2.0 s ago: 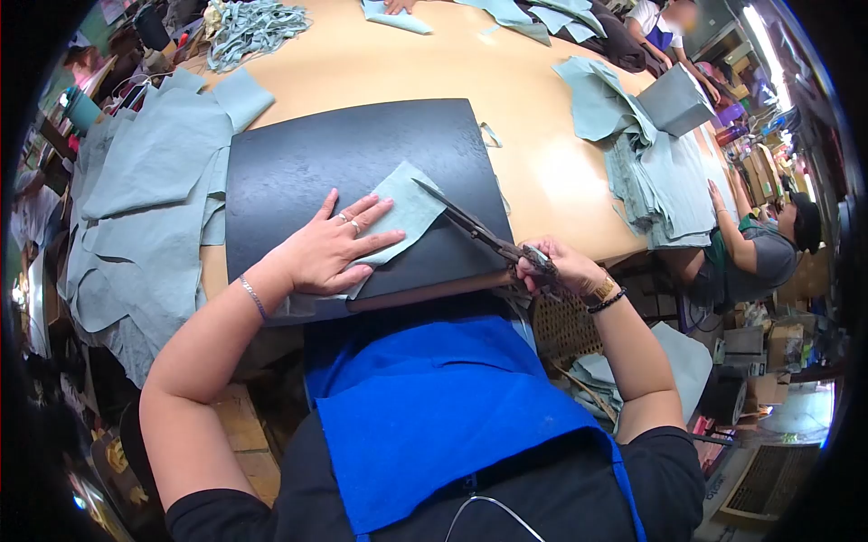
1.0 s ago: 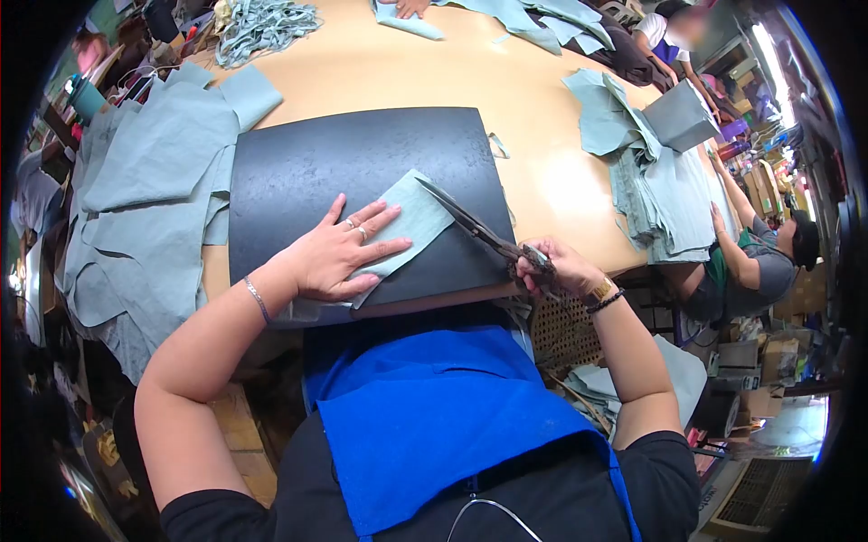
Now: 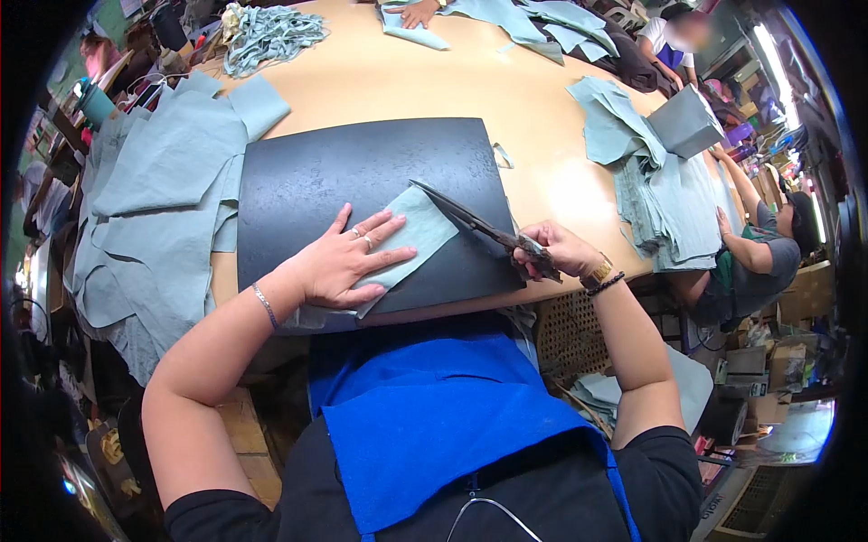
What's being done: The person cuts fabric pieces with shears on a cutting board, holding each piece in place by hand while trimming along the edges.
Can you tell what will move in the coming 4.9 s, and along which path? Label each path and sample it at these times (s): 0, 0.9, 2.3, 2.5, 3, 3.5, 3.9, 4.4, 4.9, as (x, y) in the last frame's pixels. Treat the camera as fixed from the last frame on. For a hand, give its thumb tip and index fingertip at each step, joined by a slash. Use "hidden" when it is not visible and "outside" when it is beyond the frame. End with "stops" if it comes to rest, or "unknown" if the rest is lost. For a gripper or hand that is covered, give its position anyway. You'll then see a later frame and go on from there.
large dark metal shears: (502, 238) (523, 206) (592, 191) (590, 193) (591, 194) (587, 193) (590, 194) (571, 236) (549, 311)
light blue-green fabric piece: (410, 233) (412, 220) (368, 219) (388, 205) (395, 202) (410, 205) (346, 140) (368, 139) (375, 147)
left hand: (384, 290)/(412, 253) (410, 257)/(437, 216) (401, 80)/(401, 44) (379, 165)/(361, 109) (355, 227)/(376, 175) (387, 287)/(369, 225) (292, 182)/(297, 124) (480, 280)/(491, 234) (470, 273)/(487, 248)
right hand: (517, 252)/(521, 258) (543, 218)/(548, 232) (585, 208)/(581, 212) (584, 207)/(580, 212) (584, 210)/(580, 212) (584, 210)/(579, 211) (587, 206)/(581, 209) (581, 265)/(575, 271) (574, 328)/(558, 339)

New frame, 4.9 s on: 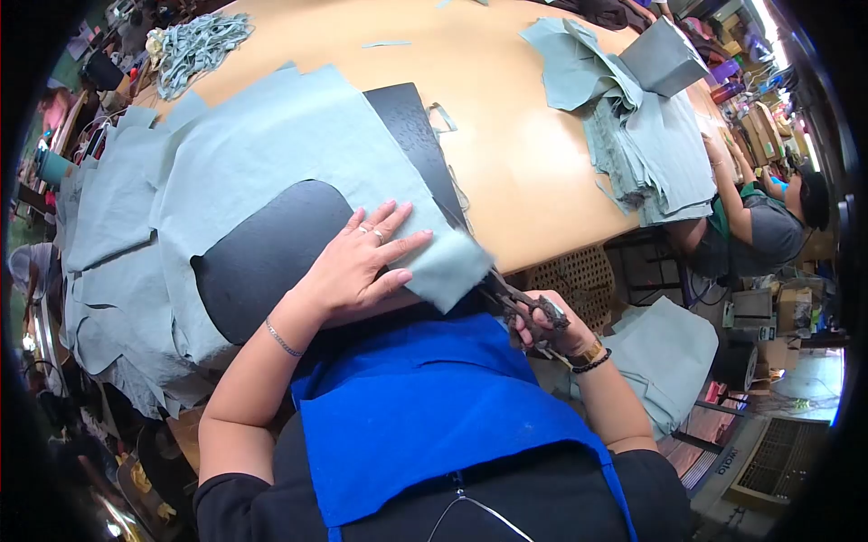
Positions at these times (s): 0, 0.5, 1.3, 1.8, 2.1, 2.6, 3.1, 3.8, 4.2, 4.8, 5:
large dark metal shears: (507, 294) (492, 278) (486, 269) (476, 264) (483, 270) (475, 261) (478, 264) (472, 258) stops
light blue-green fabric piece: (278, 149) (273, 150) (263, 148) (264, 150) (265, 152) (266, 154) (266, 154) (263, 154) (261, 153) (286, 168) hidden
left hand: (405, 264)/(423, 231) (405, 263)/(417, 225) (399, 229)/(362, 159) unknown
right hand: (536, 314)/(522, 324) (506, 304)/(505, 312) (496, 298)/(500, 305) (494, 296)/(495, 303) (502, 300)/(503, 309) (491, 293)/(494, 301) (493, 294)/(493, 302) (492, 291)/(485, 296) (485, 298)/(483, 302) (481, 288)/(479, 297) (481, 291)/(480, 300)

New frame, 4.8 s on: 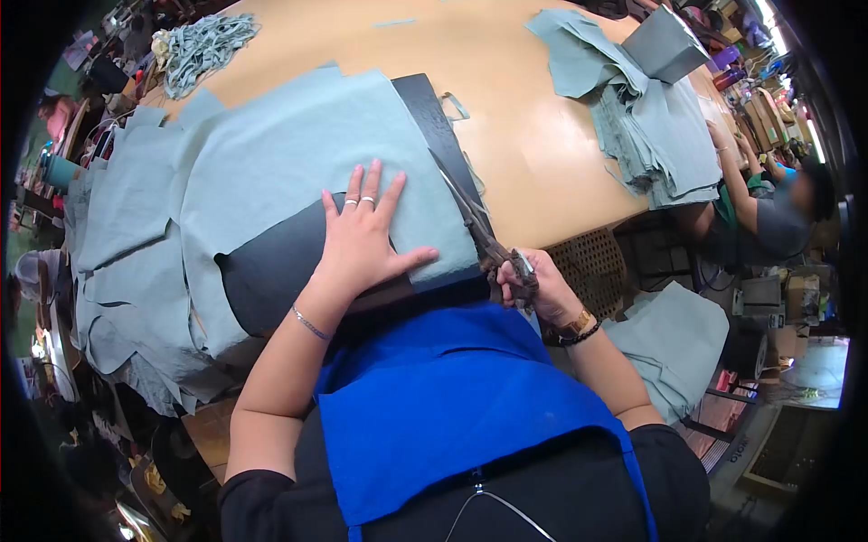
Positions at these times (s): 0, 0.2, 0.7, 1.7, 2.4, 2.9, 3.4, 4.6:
light blue-green fabric piece: (305, 156) hidden hidden (307, 167) (321, 172) (331, 172) (330, 172) (343, 198)
right hand: (501, 267)/(499, 277) (501, 270)/(500, 280) (500, 254)/(500, 271) (488, 264)/(487, 276) (488, 278)/(485, 283) (487, 280)/(484, 286) (479, 269)/(476, 283) (485, 274)/(479, 277)

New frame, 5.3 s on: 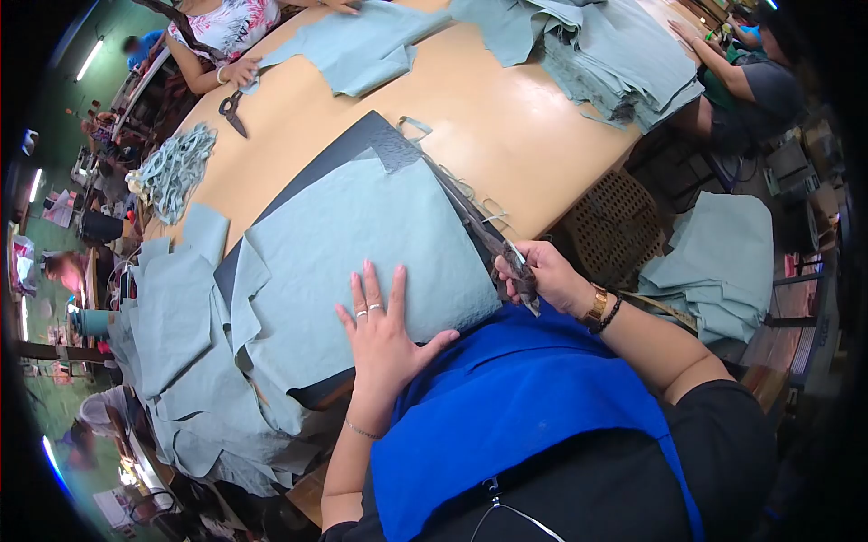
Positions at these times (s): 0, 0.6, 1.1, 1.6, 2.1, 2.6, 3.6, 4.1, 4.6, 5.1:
large dark metal shears: (494, 244) (496, 238) (529, 140) (546, 118) stops
light blue-green fabric piece: (353, 264) (350, 262) (351, 275) (192, 320) (179, 317) stops
thin fabric trimmings: (458, 183) (458, 183) (458, 183) (481, 195) (518, 252) hidden hidden hidden hidden hidden
left hand: (455, 335)/(398, 269) (441, 341)/(400, 282) (384, 351)/(396, 312) (149, 379)/(135, 400) (349, 218)/(325, 191) (367, 227)/(340, 196) (359, 229)/(341, 202) unknown
right hand: (498, 264)/(495, 271) (505, 264)/(502, 268) (549, 173)/(553, 175) (404, 132)/(401, 116) (522, 266)/(515, 243) (501, 273)/(496, 257) (572, 270)/(580, 262) (543, 300)/(534, 311) (504, 304)/(505, 288) (675, 234)/(683, 230)

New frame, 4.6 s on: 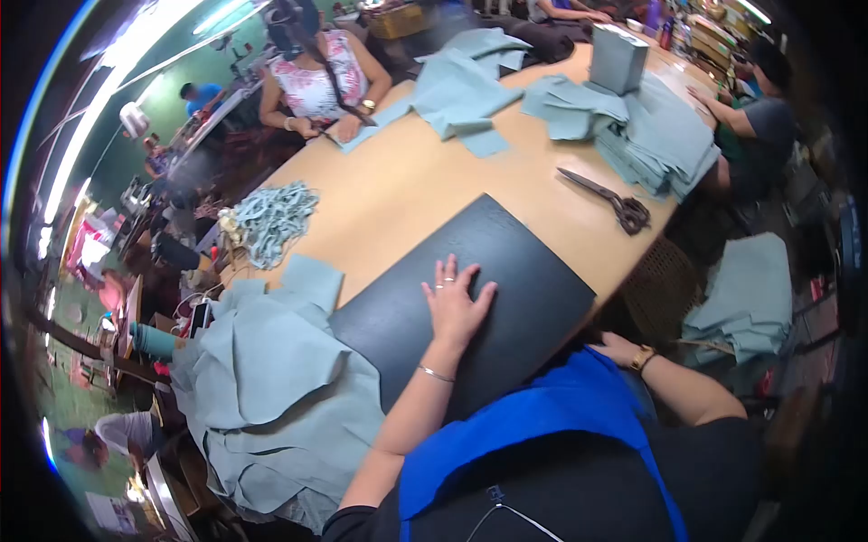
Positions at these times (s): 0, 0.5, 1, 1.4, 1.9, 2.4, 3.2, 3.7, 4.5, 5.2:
large dark metal shears: (610, 201) (610, 201) (610, 201) (610, 201) (610, 201) (610, 201) (606, 196) (608, 198) (586, 293) (577, 301)
light blue-green fabric piece: hidden (761, 282) (758, 285) (765, 268) (469, 286) (464, 309) (409, 253) (461, 302) (416, 307) hidden
left hand: (492, 287)/(474, 267) (483, 347)/(468, 317) (478, 354)/(463, 326) (484, 353)/(468, 326) (393, 365)/(366, 347) (473, 327)/(455, 286) (440, 276)/(433, 267) (445, 297)/(410, 273) (487, 302)/(480, 276) unknown
right hand: (586, 348)/(583, 338) (708, 278)/(714, 275) (746, 309)/(748, 308) (762, 219)/(758, 218) (538, 291)/(540, 304) (573, 259)/(566, 276) (620, 224)/(624, 208) (630, 219)/(627, 207) (612, 290)/(607, 318) (598, 311)/(599, 322)

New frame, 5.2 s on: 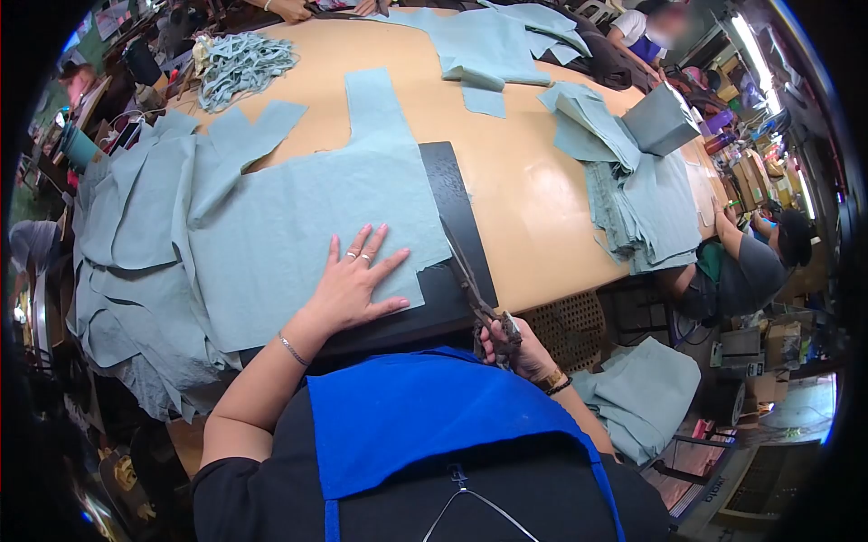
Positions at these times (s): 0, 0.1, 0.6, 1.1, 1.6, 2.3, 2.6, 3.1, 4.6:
large dark metal shears: (477, 301) (478, 301) (474, 297) (475, 294) (473, 289) (477, 290) (476, 294) (478, 294) (472, 253)
light blue-green fabric piece: hidden hidden hidden hidden (333, 248) (348, 262) (348, 266) stops
right hand: (491, 325)/(486, 335) (491, 328)/(487, 337) (487, 321)/(483, 332) (484, 316)/(480, 329) (482, 311)/(478, 326) (486, 309)/(476, 326) (486, 313)/(476, 329) (486, 313)/(478, 330) (481, 274)/(473, 296)

